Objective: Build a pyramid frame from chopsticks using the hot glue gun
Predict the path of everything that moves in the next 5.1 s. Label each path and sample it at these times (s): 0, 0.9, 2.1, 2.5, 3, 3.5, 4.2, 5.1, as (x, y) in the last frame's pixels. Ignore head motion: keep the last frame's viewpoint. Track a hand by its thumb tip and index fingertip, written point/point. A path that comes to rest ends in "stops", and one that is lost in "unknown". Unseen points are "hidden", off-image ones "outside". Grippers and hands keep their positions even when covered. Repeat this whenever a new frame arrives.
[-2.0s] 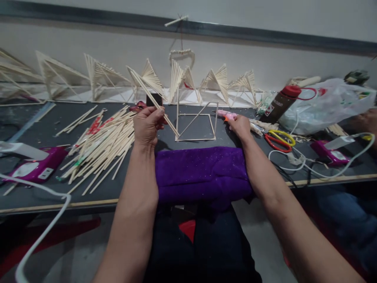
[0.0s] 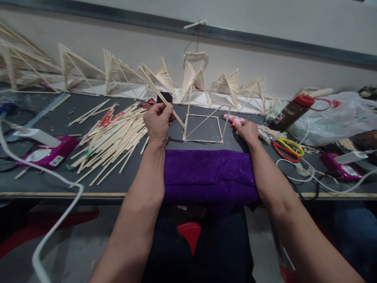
wooden chopstick: (163, 97) (167, 98) (158, 93) (190, 53) (223, 80) (206, 56) (209, 176) (207, 176)
wooden chopstick: (164, 97) (169, 98) (164, 98) (192, 52) (222, 82) (237, 85) (231, 92) (243, 89)
left hand: (172, 105)/(171, 108) (176, 108)/(176, 110) (172, 100)/(171, 105) (197, 81)/(201, 77) (216, 98)/(215, 98) (207, 71)/(206, 72) (205, 182)/(207, 180) (216, 106)/(218, 104)
right hand: (235, 124)/(236, 131) (235, 123)/(237, 127) (233, 116)/(232, 120) (234, 100)/(234, 102) (216, 92)/(217, 93) (228, 86)/(231, 93) (225, 99)/(225, 102) (232, 102)/(230, 100)

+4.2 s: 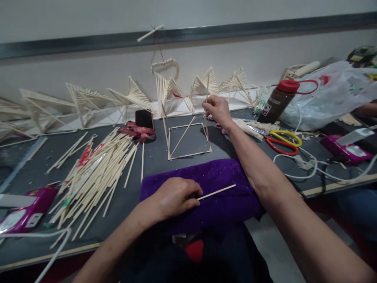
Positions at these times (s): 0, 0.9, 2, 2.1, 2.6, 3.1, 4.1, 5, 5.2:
left hand: (197, 206)/(200, 203) (189, 121)/(191, 118) (197, 123)/(199, 123) (196, 123)/(199, 123) (196, 123)/(198, 123) (196, 123)/(197, 123) (197, 124)/(197, 123) (191, 123)/(193, 122) (195, 125)/(196, 123)
right hand: (203, 105)/(205, 108) (205, 112)/(205, 109) (199, 116)/(201, 116) (199, 116)/(200, 116) (198, 117)/(197, 112) (198, 117)/(200, 116) (199, 118)/(193, 111) (198, 111)/(197, 111) (198, 102)/(202, 108)

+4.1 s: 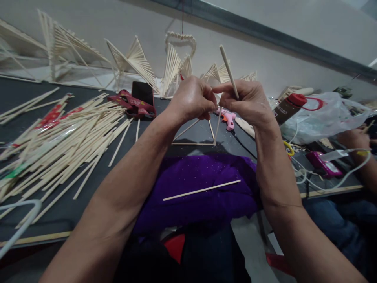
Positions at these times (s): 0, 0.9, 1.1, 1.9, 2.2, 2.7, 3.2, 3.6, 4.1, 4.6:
wooden chopstick: (232, 81) (236, 83) (240, 81) (232, 93) (233, 95) (234, 90) hidden hidden hidden hidden
right hand: (220, 104)/(217, 95) (220, 96)/(218, 98) (222, 87)/(222, 96) (218, 111)/(221, 112) (218, 109)/(220, 111) (221, 104)/(222, 109) (203, 128)/(205, 127) (208, 123)/(210, 124) (222, 114)/(224, 119) (244, 96)/(243, 101)

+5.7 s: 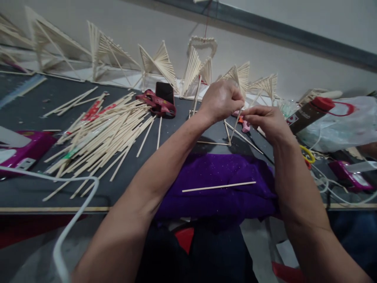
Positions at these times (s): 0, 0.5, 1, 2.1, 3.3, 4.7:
left hand: (237, 106)/(240, 109) (238, 105)/(239, 112) (238, 105)/(241, 110) (235, 112)/(234, 112) (209, 49)/(214, 50) (222, 118)/(229, 115)
right hand: (242, 119)/(239, 117) (238, 110)/(237, 114) (237, 111)/(237, 115) (243, 107)/(238, 107) (240, 102)/(236, 105) (243, 100)/(237, 104)

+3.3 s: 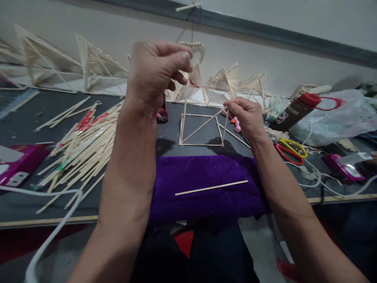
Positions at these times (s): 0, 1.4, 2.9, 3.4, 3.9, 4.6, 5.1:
chopstick pyramid frame: (203, 128) (210, 134) stops
left hand: (190, 55)/(195, 56) (212, 120)/(219, 116) stops

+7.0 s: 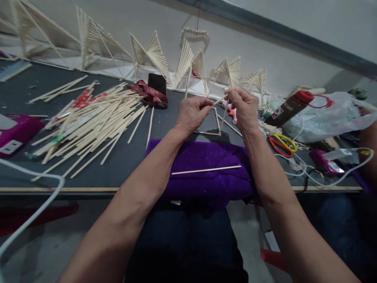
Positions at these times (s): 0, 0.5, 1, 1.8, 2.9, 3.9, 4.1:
wooden chopstick: (232, 127) (232, 127) (232, 127) (232, 127) (232, 126) (356, 72) (288, 64)
left hand: (209, 107)/(215, 106) (209, 108)/(215, 106) (207, 107)/(214, 105) (198, 100)/(204, 98) (194, 97)/(199, 95) (187, 95)/(190, 92) (197, 88)/(200, 87)
right hand: (228, 87)/(224, 95) (230, 89)/(224, 95) (230, 90)/(223, 91) (244, 94)/(244, 98) (226, 124)/(225, 125) (343, 72)/(333, 71) (278, 64)/(276, 67)

